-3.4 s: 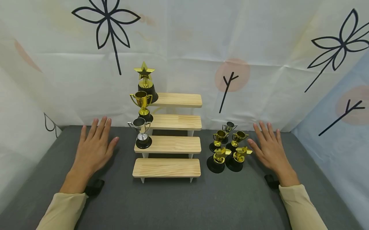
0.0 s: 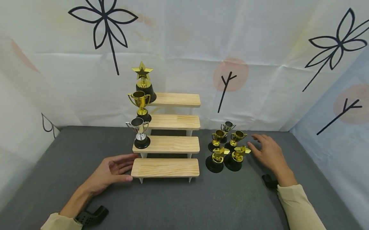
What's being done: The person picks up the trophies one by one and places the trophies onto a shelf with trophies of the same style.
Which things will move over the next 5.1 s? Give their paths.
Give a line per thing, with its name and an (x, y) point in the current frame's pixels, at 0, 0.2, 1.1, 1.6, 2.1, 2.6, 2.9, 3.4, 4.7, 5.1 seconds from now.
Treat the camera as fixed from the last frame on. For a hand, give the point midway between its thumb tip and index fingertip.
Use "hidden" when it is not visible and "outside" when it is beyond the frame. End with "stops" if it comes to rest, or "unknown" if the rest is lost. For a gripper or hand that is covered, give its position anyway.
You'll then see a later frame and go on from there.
gold star trophy with black base: (236, 158) (236, 158) (236, 158) (236, 158) (236, 158) (236, 158) (237, 158) (240, 157) (250, 137) (243, 124)
right hand: (250, 140) (250, 140) (252, 134) (248, 141) (242, 150) (239, 152) (239, 152) (244, 150) (254, 129) (247, 116)

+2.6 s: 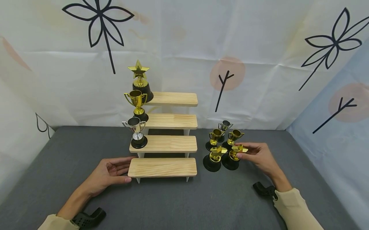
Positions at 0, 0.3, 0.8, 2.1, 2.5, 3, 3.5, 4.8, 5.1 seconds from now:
gold star trophy with black base: (234, 157) (234, 157) (238, 156) (247, 136) (240, 123) (224, 113) (209, 100) (174, 90) (171, 89)
right hand: (236, 151) (237, 151) (241, 149) (252, 128) (244, 115) (226, 102) (211, 88) (171, 77) (167, 76)

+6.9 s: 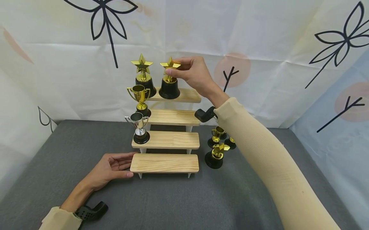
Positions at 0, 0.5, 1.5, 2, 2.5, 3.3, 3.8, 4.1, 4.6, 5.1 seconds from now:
right hand: (166, 67) (167, 66) (188, 69) (200, 74) (209, 85) (218, 106) (219, 118) (221, 125) (225, 133) (223, 139)

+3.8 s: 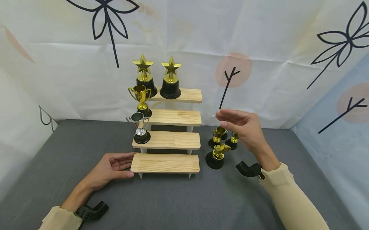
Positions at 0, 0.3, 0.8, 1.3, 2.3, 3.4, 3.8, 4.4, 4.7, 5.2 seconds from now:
gold star trophy with black base: (217, 156) (217, 156) (217, 156) (217, 156) (217, 156) (217, 156) (217, 155) (221, 150) (222, 145) (225, 137)
right hand: (220, 118) (221, 125) (226, 133) (224, 140) (217, 149) (217, 149) (218, 147) (223, 142) (224, 137) (227, 126)

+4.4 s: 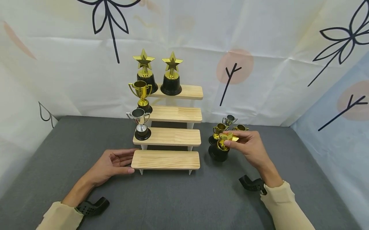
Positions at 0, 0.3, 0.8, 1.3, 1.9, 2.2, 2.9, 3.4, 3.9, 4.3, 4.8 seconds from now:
gold star trophy with black base: (222, 147) (223, 142) (226, 134) (228, 123) (223, 107) (220, 100) (211, 89) (203, 84) (197, 82) (195, 81) (194, 80)
right hand: (223, 139) (225, 134) (228, 123) (228, 112) (224, 95) (220, 86) (209, 74) (201, 70) (194, 69) (191, 68) (191, 67)

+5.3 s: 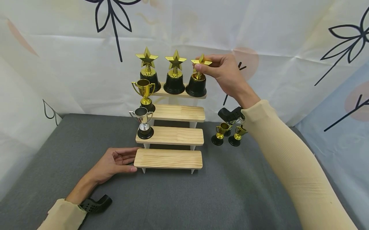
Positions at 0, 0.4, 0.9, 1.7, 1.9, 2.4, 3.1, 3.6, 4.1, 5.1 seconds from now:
right hand: (195, 63) (195, 62) (196, 62) (212, 67) (216, 74) (219, 97) (222, 122) (227, 130) (234, 130) (257, 123)

